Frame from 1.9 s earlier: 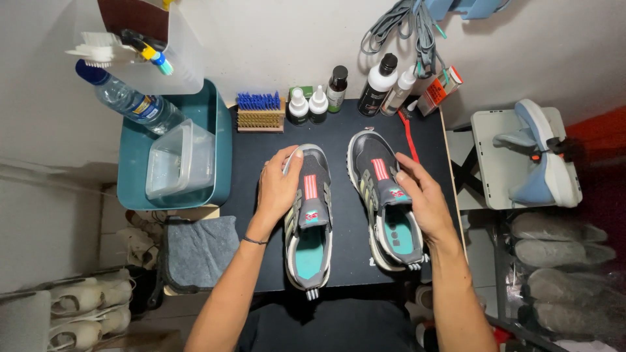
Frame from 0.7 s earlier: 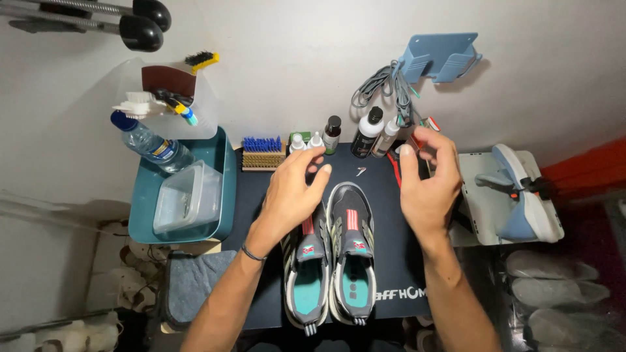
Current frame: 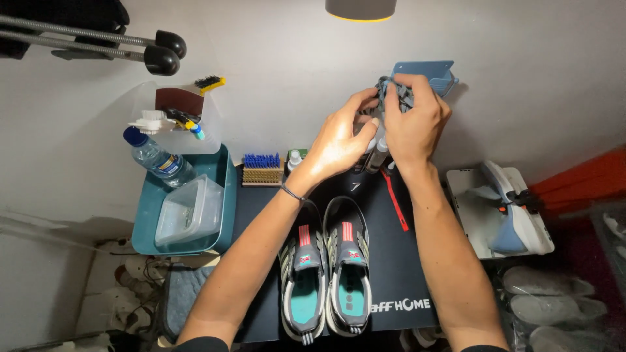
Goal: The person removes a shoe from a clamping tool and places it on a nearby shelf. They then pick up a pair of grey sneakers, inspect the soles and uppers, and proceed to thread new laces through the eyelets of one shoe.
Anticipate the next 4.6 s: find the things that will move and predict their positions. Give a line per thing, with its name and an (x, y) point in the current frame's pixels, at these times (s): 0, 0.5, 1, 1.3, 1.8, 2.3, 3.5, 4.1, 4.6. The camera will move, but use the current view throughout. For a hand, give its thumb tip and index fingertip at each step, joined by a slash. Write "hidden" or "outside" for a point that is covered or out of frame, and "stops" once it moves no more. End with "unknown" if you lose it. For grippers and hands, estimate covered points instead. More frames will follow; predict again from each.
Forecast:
grey shoelace: (391, 95) (388, 84) (373, 171) (363, 185) (349, 188) (354, 184) (399, 167) (378, 193) (357, 209)
grey shoelace: (391, 95) (388, 84) (373, 171) (363, 185) (348, 189) (352, 181) hidden (327, 187) (327, 187)
left hand: (375, 121)/(375, 91) (341, 100)/(341, 91) (360, 174)/(363, 157) (347, 182)/(353, 171) (334, 189)/(340, 178) (337, 177)/(341, 166) (363, 185)/(372, 187) (332, 180)/(338, 178) (345, 208)/(351, 207)
right hand: (395, 83)/(395, 78) (400, 80)/(401, 73) (384, 171)/(386, 162) (369, 190)/(370, 181) (361, 193)/(355, 186) (371, 181)/(369, 175) (447, 155)/(447, 151) (415, 190)/(413, 182) (367, 203)/(362, 208)

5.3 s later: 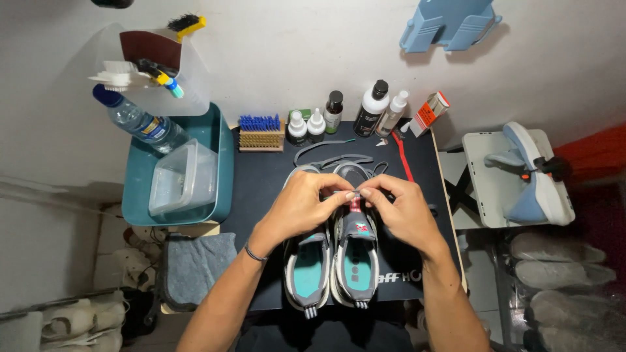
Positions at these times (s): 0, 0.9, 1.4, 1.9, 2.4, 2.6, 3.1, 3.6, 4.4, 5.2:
grey sneaker with teal insole: (307, 242) (291, 228) (277, 220) stops
grey shoelace: (356, 194) (366, 175) (355, 170) (367, 173) (386, 174) (381, 177) (377, 189) (366, 191) (358, 191) (357, 196)
left hand: (350, 196)/(355, 192) (279, 225)/(299, 212) (263, 219)/(287, 206) (351, 268)/(335, 212) (322, 245)/(339, 213) (323, 242)/(343, 213) (327, 241)/(345, 207) (353, 212)/(351, 205) (345, 208)/(350, 206) (353, 206)/(350, 212)
right hand: (362, 189)/(356, 192) (360, 183)/(365, 174) (344, 175)/(353, 164) (365, 177)/(370, 173) (417, 175)/(404, 171) (405, 186)/(401, 178) (396, 204)/(393, 196) (370, 199)/(367, 199) (358, 195)/(364, 199) (354, 192)/(361, 197)

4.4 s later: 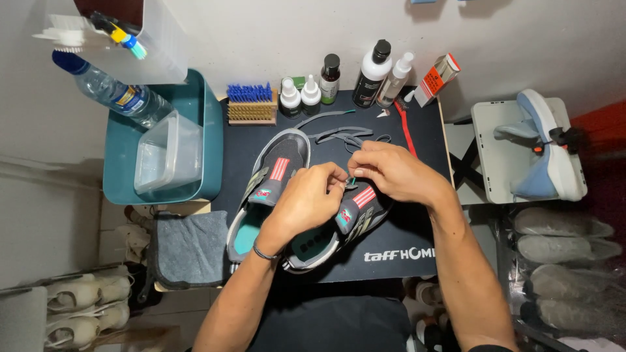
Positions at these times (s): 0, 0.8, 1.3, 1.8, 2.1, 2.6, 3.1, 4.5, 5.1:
grey shoelace: (353, 168) (353, 174) (352, 178) (352, 173) (355, 171) (376, 158) (359, 170) (364, 168) (361, 162)
left hand: (338, 187)/(344, 184) (347, 184)/(345, 190) (355, 196)/(341, 189) (347, 187)/(343, 181) (346, 186)/(343, 179) (338, 184)/(338, 178) (333, 188)/(332, 184) (333, 189)/(338, 179) (327, 202)/(324, 171)
right hand: (353, 172)/(360, 176) (349, 169)/(356, 174) (348, 174)/(357, 177) (352, 177)/(354, 179) (361, 173)/(358, 169) (347, 193)/(350, 193) (362, 228)/(376, 226) (390, 165)/(395, 163) (347, 197)/(348, 194)

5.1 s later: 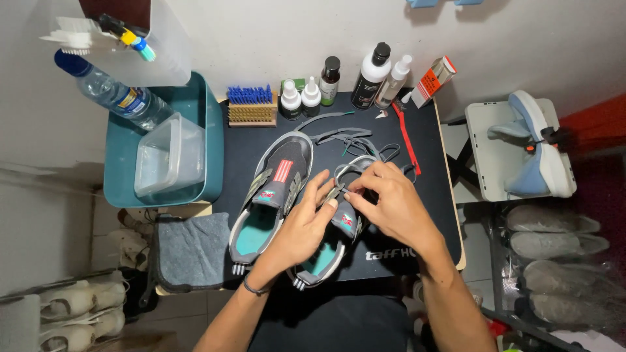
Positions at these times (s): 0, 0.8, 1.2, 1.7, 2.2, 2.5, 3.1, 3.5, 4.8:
grey sneaker with teal insole: (270, 198) (272, 199) (272, 199) (277, 191) (366, 164) (427, 159) (455, 169) (457, 175) (449, 172)
grey shoelace: (367, 161) (357, 166) (366, 163) (366, 163) (366, 163) (366, 163) (366, 163) (398, 158) (409, 186)
left hand: (333, 201)/(328, 171) (257, 227)/(243, 194) (241, 214)/(244, 188) (242, 209)/(254, 207) (343, 184)/(345, 179) (399, 207)/(396, 164) (387, 186)/(390, 159) (395, 204)/(400, 187) (399, 171)/(410, 159)
right hand: (351, 197)/(352, 194) (348, 196)/(348, 195) (363, 194)/(380, 179) (343, 190)/(361, 164) (406, 220)/(405, 157) (439, 200)/(450, 164) (474, 193)/(474, 185) (475, 194)/(473, 182) (474, 182)/(469, 175)

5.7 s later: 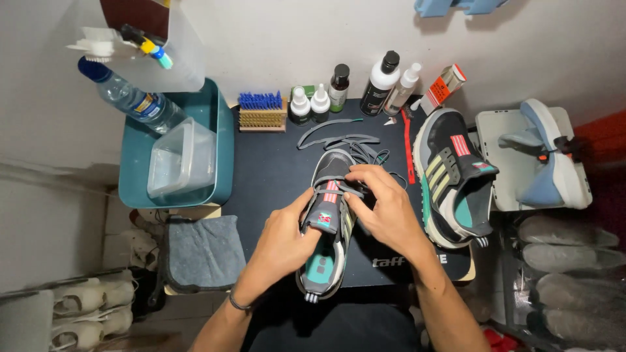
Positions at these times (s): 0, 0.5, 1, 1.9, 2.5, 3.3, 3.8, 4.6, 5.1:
grey sneaker with teal insole: (326, 223) (299, 214) (300, 216) (298, 215) (303, 216) (300, 215) (303, 216) (303, 215) (298, 214)
grey shoelace: (360, 168) (323, 175) (327, 183) (313, 167) (314, 181) (305, 177) (319, 189) (322, 201) (324, 204)
left hand: (314, 224)/(311, 189) (274, 216)/(275, 181) (272, 217)/(276, 184) (280, 210)/(276, 184) (280, 211)/(280, 186) (281, 212)/(278, 184) (283, 212)/(283, 187) (283, 212)/(282, 187) (283, 211)/(276, 183)
right hand: (348, 194)/(347, 178) (325, 195)/(326, 198) (379, 202)/(380, 211) (296, 193)/(297, 192) (342, 222)/(353, 229) (298, 194)/(295, 183) (326, 210)/(331, 216) (368, 228)/(381, 234) (361, 240)/(373, 243)

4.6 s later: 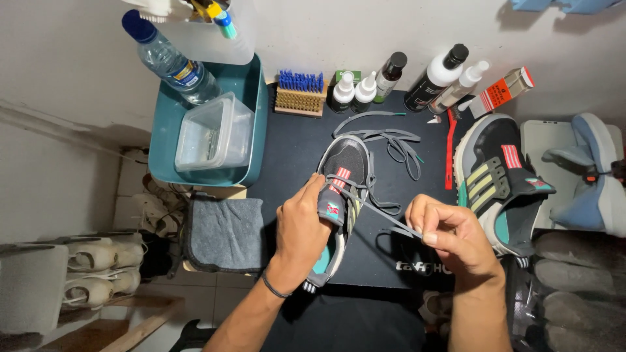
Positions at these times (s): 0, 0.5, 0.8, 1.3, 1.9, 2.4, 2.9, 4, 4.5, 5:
grey shoelace: (377, 203) (373, 205) (368, 199) (368, 167) (368, 182) (366, 184) (335, 201) (366, 165) (326, 181) (321, 178)
left hand: (320, 205)/(321, 178) (321, 204)/(316, 174) (322, 206)/(319, 172) (316, 209)/(318, 172) (327, 217)/(323, 174) (330, 219)/(325, 179) (326, 217)/(333, 195) (283, 216)/(324, 197) (317, 177)/(324, 173) (321, 179)/(319, 173)
right hand: (423, 239)/(433, 246) (408, 248)/(419, 253) (384, 194)/(384, 203) (403, 144)/(392, 129) (422, 151)/(420, 141) (362, 193)/(365, 211) (324, 281)/(321, 278) (424, 145)/(422, 146) (334, 174)/(324, 164) (324, 149)/(324, 149)

